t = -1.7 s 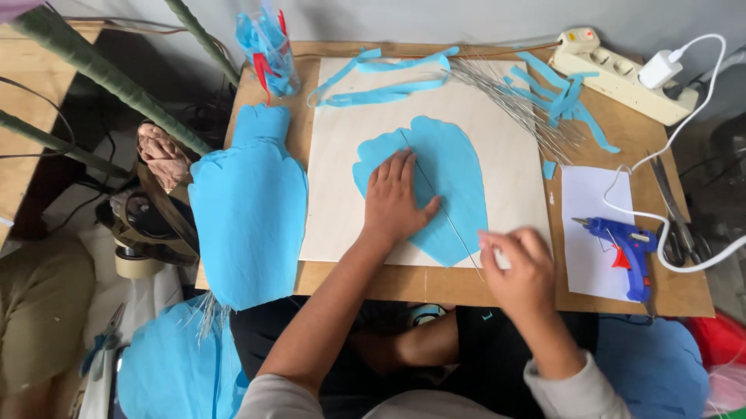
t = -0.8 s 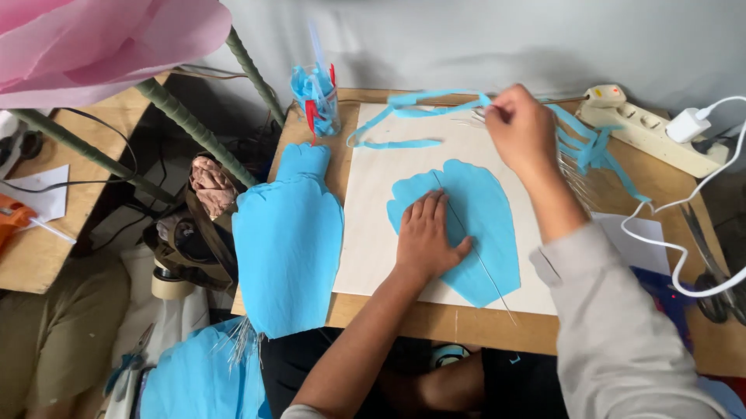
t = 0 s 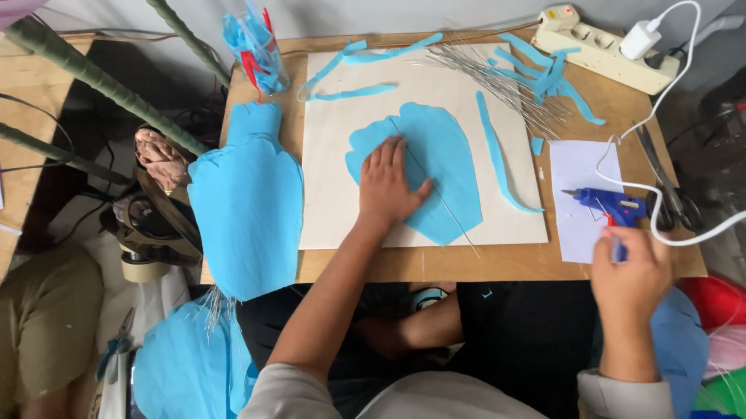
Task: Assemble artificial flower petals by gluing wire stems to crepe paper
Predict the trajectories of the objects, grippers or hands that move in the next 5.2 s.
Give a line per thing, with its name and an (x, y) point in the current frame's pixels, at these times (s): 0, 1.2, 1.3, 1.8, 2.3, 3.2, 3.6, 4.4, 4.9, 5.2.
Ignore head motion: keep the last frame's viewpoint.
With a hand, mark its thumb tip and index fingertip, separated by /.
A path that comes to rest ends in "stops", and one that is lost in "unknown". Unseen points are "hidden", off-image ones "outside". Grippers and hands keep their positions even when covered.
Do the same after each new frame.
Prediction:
blue hot glue gun: (614, 209) (633, 219) (636, 221) (508, 206) (423, 100) (418, 109) (420, 111) (427, 116) stops
right hand: (606, 237)/(607, 232) (643, 240)/(639, 234) (647, 245)/(641, 237) (520, 220)/(509, 222) (425, 118)/(443, 113) (419, 126)/(442, 114) (423, 129)/(445, 118) (429, 134)/(451, 123) (428, 139)/(452, 120) (429, 140)/(452, 124)

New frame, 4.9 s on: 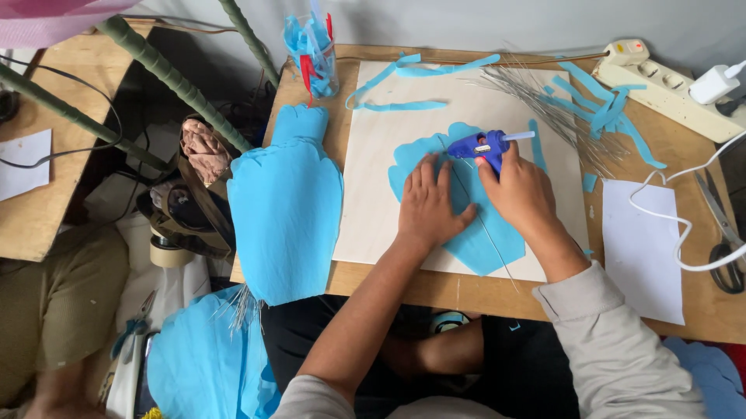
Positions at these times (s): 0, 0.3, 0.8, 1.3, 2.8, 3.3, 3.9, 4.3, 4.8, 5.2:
blue hot glue gun: (484, 147) (485, 147) (489, 148) (530, 158) (695, 260) stops
narrow blue crepe paper strip: (539, 151) (539, 151) (539, 151) (539, 151) (539, 187) (522, 244) (471, 209) stops
right hand: (481, 165)/(507, 147) (482, 166)/(507, 151) (486, 167)/(510, 154) (524, 178)/(552, 168) (539, 133)/(545, 132) (557, 246)/(572, 231) (448, 153)/(447, 143) stops

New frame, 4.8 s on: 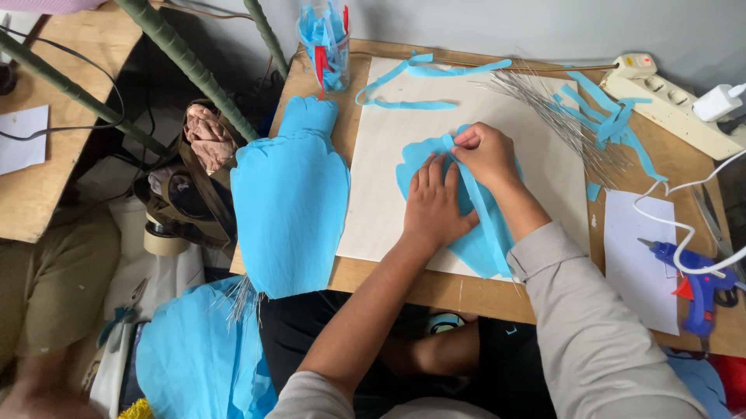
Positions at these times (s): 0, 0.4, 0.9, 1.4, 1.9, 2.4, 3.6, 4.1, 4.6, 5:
right hand: (456, 154)/(456, 146) (457, 154)/(456, 147) (462, 150)/(448, 141) (464, 152)/(445, 144) (466, 154)/(445, 141) (472, 145)/(449, 142) (481, 158)/(452, 150) stops

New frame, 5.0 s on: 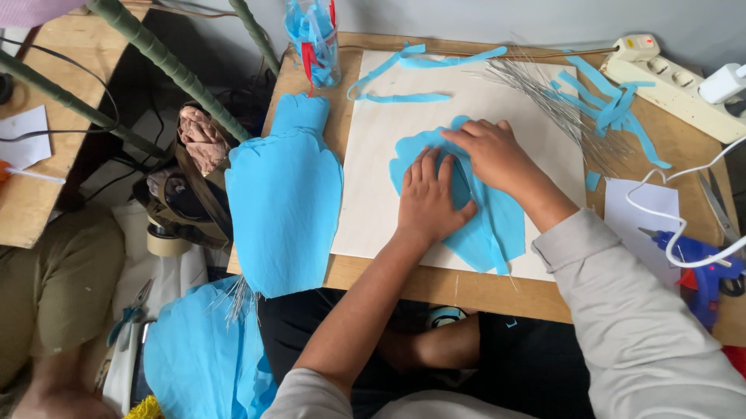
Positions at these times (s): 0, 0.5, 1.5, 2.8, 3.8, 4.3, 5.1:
blue hot glue gun: (697, 258) (697, 258) (697, 258) (697, 258) (697, 258) (698, 274) (577, 227)
narrow blue crepe paper strip: (483, 207) (480, 205) (468, 185) (469, 133) (392, 117) stops
blue crepe paper petal: (465, 193) (465, 193) (465, 193) (485, 218) (468, 207) stops
left hand: (473, 203)/(450, 157) (473, 204)/(450, 157) (473, 205)/(453, 165) (459, 203)/(461, 186) (468, 198)/(456, 159) stops
right hand: (474, 151)/(444, 138) (473, 151)/(444, 139) (483, 240)/(489, 210) (500, 124)/(493, 101) (709, 295)/(740, 293) (683, 291)/(712, 297) (573, 243)/(570, 239)

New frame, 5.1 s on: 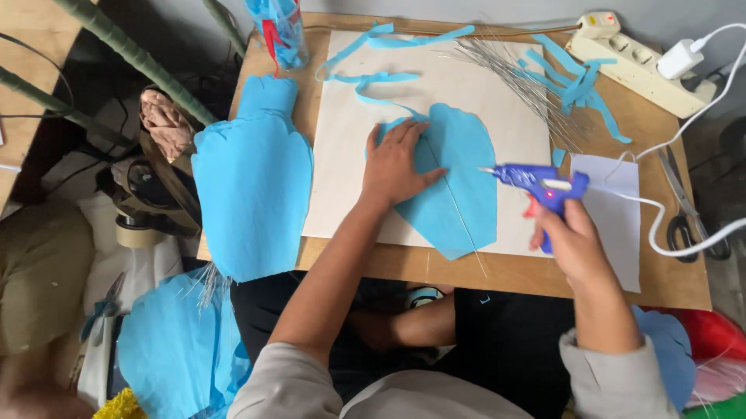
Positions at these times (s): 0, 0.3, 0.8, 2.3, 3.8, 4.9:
blue hot glue gun: (542, 189) (483, 132) (460, 140) (465, 153) (480, 166) (484, 178)
right hand: (539, 205)/(536, 201) (477, 151)/(486, 134) (456, 156)/(478, 151) (461, 168)/(481, 163) (474, 179)/(491, 174) (480, 194)/(497, 185)

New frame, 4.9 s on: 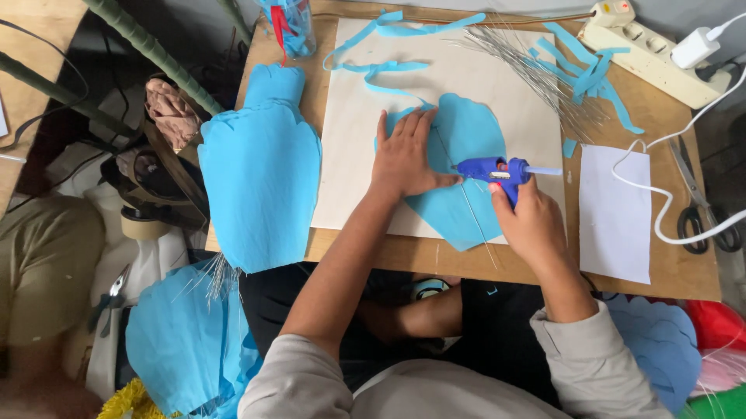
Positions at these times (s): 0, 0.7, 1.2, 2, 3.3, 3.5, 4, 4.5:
blue hot glue gun: (498, 172) (511, 172) (636, 215) (640, 221) stops
narrow blue crepe paper strip: (369, 79) (369, 79) (369, 79) (383, 91) (454, 164) (453, 164) (452, 157) (423, 140)
left hand: (458, 180)/(435, 110) (461, 180)/(437, 109) (468, 184)/(435, 113) (455, 183)/(426, 124) stops
right hand: (493, 189)/(510, 179) (507, 189)/(523, 177) (639, 237)/(648, 244) (451, 134)/(454, 116) (470, 180)/(475, 176) (471, 180)/(475, 175) (462, 178)/(465, 167) (431, 144)/(434, 152)

